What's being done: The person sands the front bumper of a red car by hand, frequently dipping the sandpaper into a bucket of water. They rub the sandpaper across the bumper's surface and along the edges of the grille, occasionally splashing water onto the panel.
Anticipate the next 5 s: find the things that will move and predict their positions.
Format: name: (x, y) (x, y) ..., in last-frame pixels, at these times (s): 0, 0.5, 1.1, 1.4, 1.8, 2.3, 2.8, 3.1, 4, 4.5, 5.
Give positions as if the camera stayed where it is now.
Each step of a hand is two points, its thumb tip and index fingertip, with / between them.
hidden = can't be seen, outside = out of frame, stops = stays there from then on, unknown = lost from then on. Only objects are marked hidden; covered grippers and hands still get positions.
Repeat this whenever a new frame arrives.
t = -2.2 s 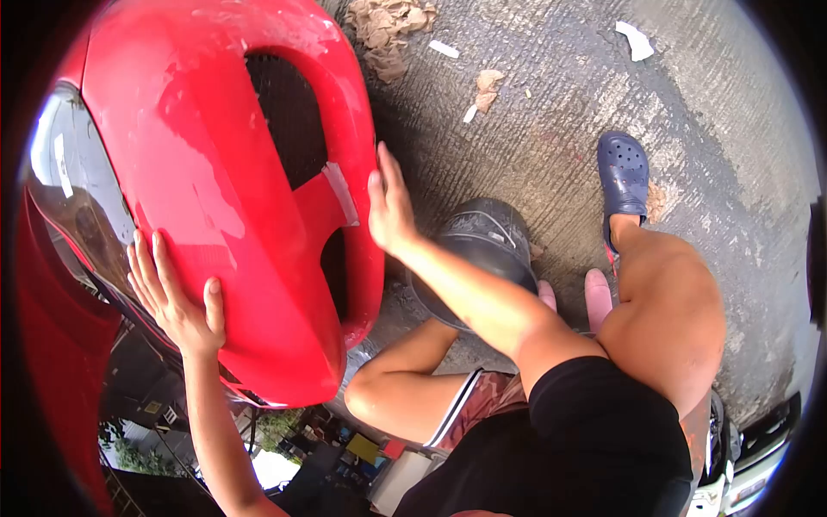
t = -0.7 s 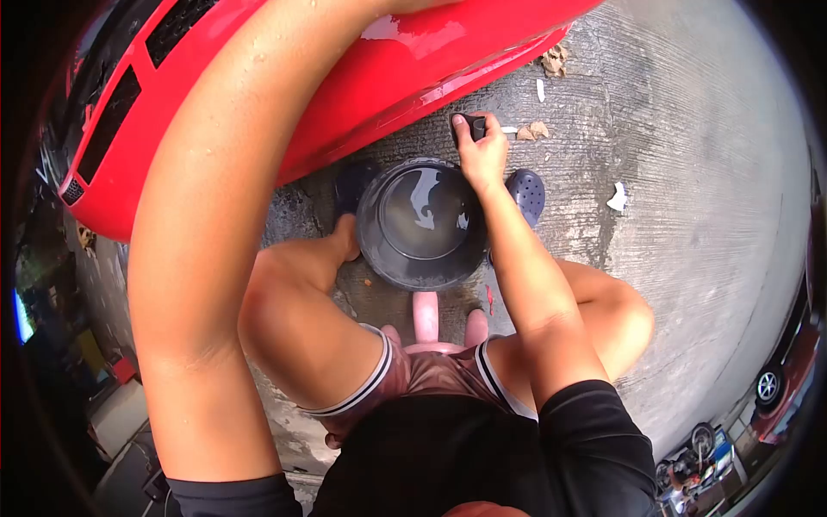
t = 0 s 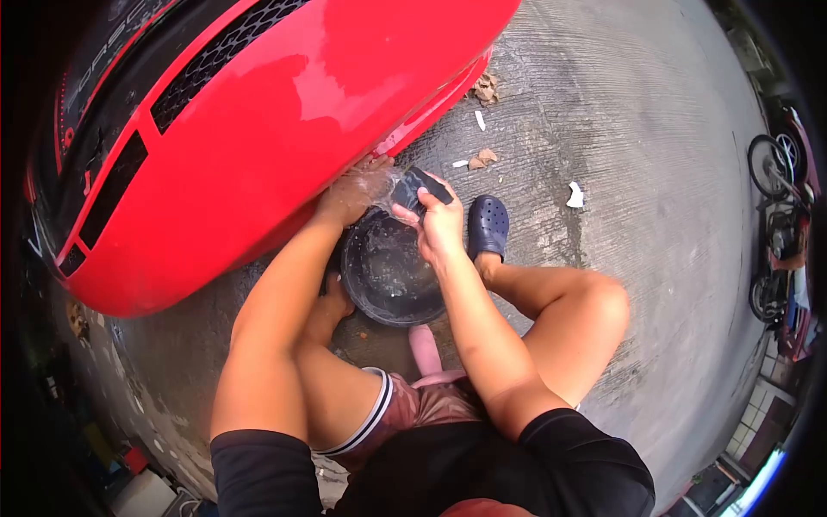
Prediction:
folded dark sandpaper: (420, 191) (420, 210) (389, 213) (365, 215) (393, 193) (224, 318) (168, 337) (151, 359) (173, 317) (179, 313) (148, 328)
left hand: (373, 186)/(388, 165) (447, 110)/(468, 92) (326, 221)/(345, 195) (346, 222)/(345, 204) (210, 237)/(236, 204) (128, 291)/(139, 315) (189, 371)/(180, 333) (163, 390)/(160, 353) (164, 314)/(172, 314) (175, 316)/(175, 307) (151, 332)/(156, 318)
right hand: (418, 196)/(417, 181) (422, 208)/(417, 197) (409, 258)/(403, 246) (372, 215)/(357, 194) (395, 187)/(384, 162) (232, 327)/(201, 309) (178, 351)/(163, 325) (157, 366)/(157, 345) (151, 293)/(124, 271) (151, 291)/(126, 266) (157, 290)/(129, 265)

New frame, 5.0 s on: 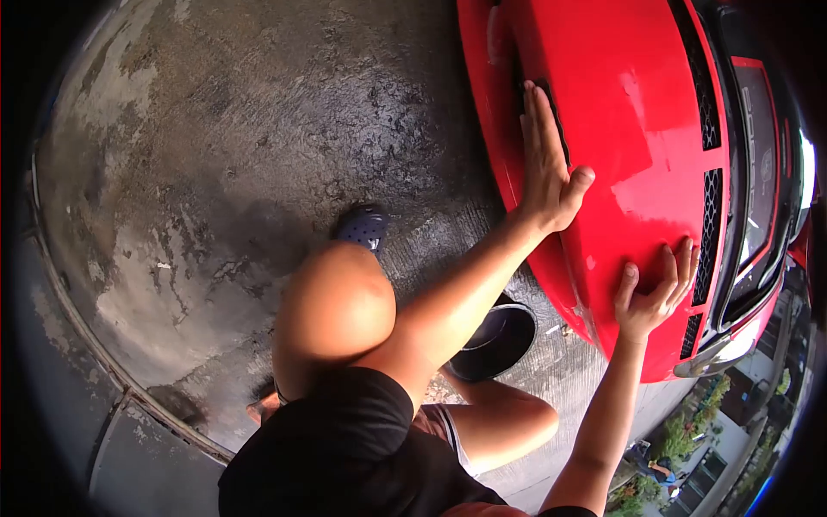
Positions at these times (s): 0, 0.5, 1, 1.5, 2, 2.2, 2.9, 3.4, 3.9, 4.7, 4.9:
folded dark sandpaper: (548, 116) (566, 199) (540, 116) (553, 173) (537, 148) (548, 146) (546, 113) (553, 196) (515, 131) (586, 187) (550, 97)
left hand: (601, 216)/(539, 121) (609, 260)/(548, 159) (607, 199)/(531, 127) (603, 213)/(535, 141) (590, 215)/(530, 144) (605, 215)/(536, 128) (609, 181)/(534, 100) (580, 233)/(539, 175) (536, 161)/(508, 127) (591, 211)/(569, 155) (577, 160)/(547, 109)

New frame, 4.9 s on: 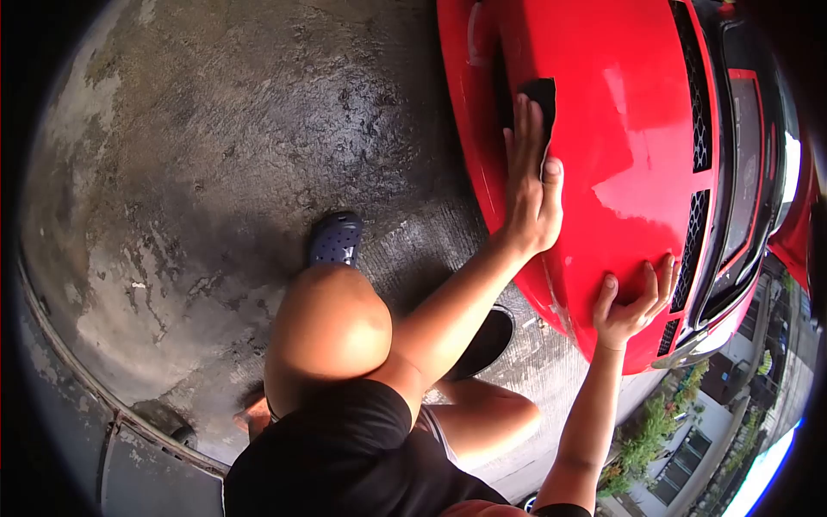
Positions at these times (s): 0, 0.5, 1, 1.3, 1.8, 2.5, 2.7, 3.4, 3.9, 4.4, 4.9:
folded dark sandpaper: (539, 114) (543, 184) (544, 212) (542, 220) (532, 149) (540, 210) (528, 156) (539, 206) (549, 215) (546, 185) (536, 118)
left hand: (564, 184)/(534, 125) (560, 209)/(526, 155) (559, 235)/(531, 179) (556, 238)/(530, 183) (553, 212)/(524, 159) (549, 235)/(525, 181) (548, 209)/(519, 157) (548, 227)/(523, 175) (564, 227)/(533, 169) (564, 242)/(535, 184) (559, 208)/(528, 153)

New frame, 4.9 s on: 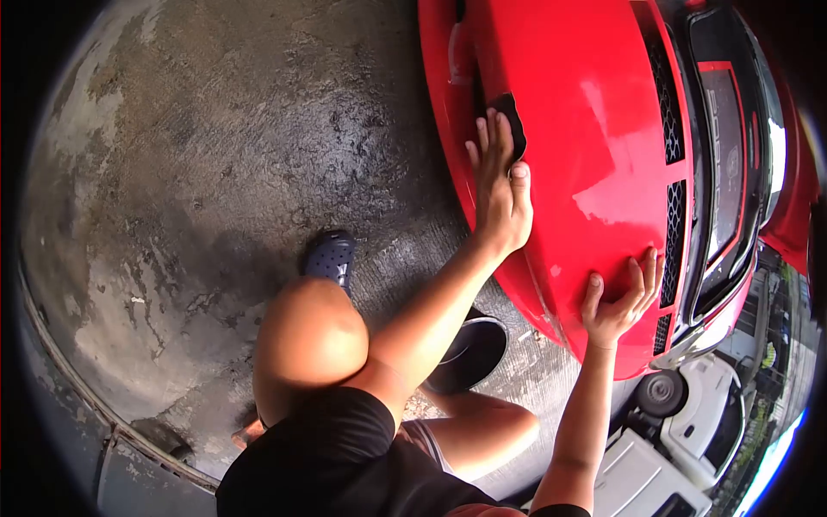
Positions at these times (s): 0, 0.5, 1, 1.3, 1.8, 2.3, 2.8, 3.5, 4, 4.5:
folded dark sandpaper: (510, 128) (534, 235) (448, 193) (502, 162) (527, 167) (529, 202) (541, 263) (525, 205) (517, 281) (520, 326)
left hand: (537, 211)/(505, 162) (552, 260)/(521, 214) (455, 209)/(426, 173) (521, 172)/(488, 127) (552, 213)/(529, 154) (549, 256)/(531, 202) (553, 283)/(527, 230) (577, 259)/(517, 207) (505, 280)/(505, 259) (509, 316)/(523, 310)
right hand: (597, 273)/(635, 260) (563, 315)/(588, 307) (454, 336)/(454, 337) (602, 309)/(573, 282) (626, 273)/(653, 249) (626, 278)/(655, 261) (626, 275)/(656, 259) (622, 274)/(655, 259) (627, 277)/(656, 266) (521, 361)/(557, 350)

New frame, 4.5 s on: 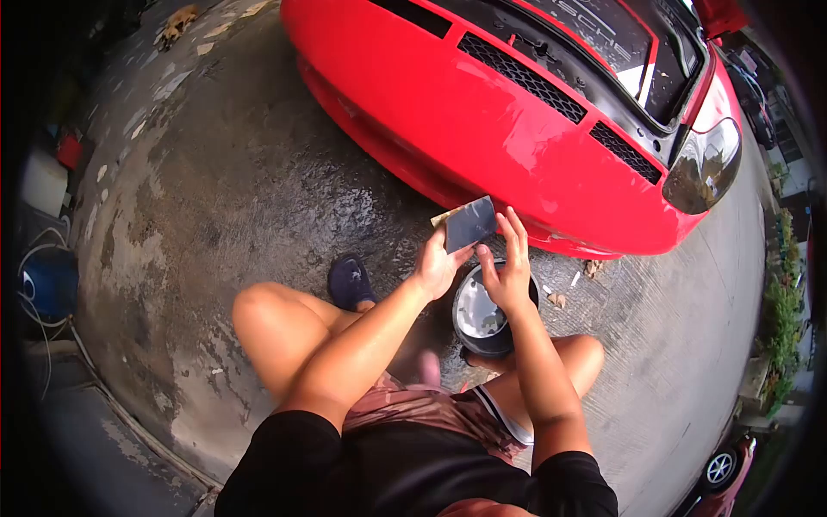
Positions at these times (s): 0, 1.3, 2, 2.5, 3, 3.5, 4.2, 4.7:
folded dark sandpaper: (468, 224) (454, 185) (465, 193) (442, 211) (468, 230) (431, 172) (454, 209) (421, 196)
left hand: (443, 217)/(465, 212) (456, 182)/(437, 172) (473, 194)/(453, 184) (441, 214)/(439, 201) (453, 234)/(469, 222) (440, 176)/(424, 165) (455, 206)/(434, 203) (423, 197)/(420, 189)
right hand: (483, 249)/(498, 216) (507, 149)/(533, 118) (507, 150)/(532, 120) (509, 159)/(527, 137) (493, 231)/(498, 234) (508, 136)/(521, 126) stops

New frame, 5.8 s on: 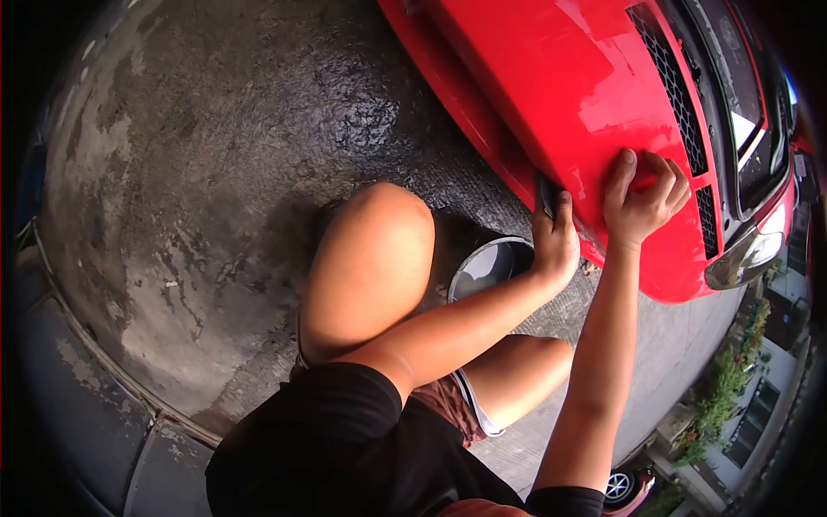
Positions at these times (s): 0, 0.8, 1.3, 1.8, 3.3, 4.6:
folded dark sandpaper: (547, 196) (527, 155) (558, 197) (515, 145) (511, 122) (519, 134)
left hand: (559, 187)/(559, 167) (551, 168)/(515, 138) (572, 192)/(530, 159) (533, 147)/(492, 110) (538, 144)/(499, 120) (561, 168)/(490, 107)

